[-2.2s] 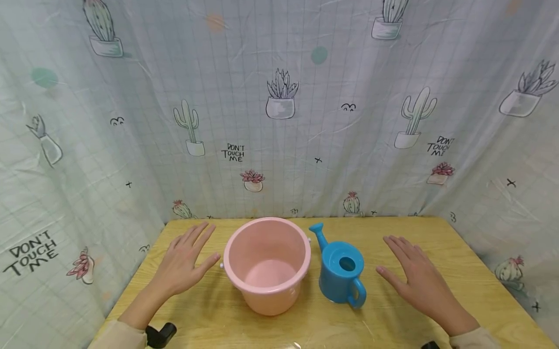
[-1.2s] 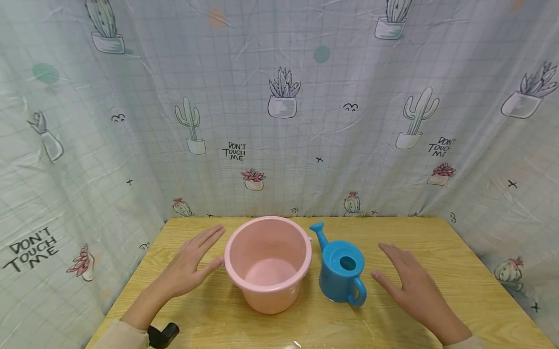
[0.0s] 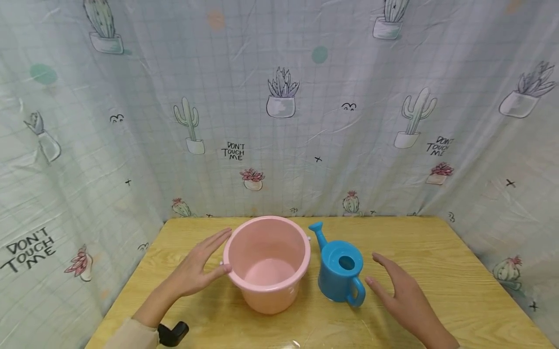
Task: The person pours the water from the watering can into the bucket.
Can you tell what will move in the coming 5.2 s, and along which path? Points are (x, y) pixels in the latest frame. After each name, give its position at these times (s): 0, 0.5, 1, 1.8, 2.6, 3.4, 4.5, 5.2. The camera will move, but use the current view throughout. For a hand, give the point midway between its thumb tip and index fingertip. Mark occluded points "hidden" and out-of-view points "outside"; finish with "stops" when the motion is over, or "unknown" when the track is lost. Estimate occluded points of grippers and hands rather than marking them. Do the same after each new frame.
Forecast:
right hand: (369, 265) (366, 266) (364, 269) (356, 270) (355, 273) (355, 270) (356, 263) (357, 264)

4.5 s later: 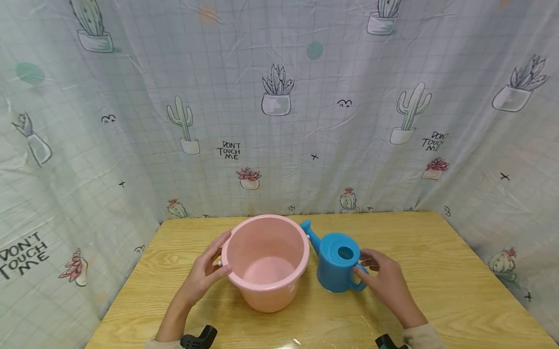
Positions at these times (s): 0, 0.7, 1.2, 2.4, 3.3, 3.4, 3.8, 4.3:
blue watering can: (338, 262) (337, 259) (337, 259) (338, 259) (344, 250) (344, 248) (344, 244) (350, 243)
right hand: (354, 260) (355, 261) (354, 260) (357, 259) (366, 247) (367, 244) (368, 237) (376, 235)

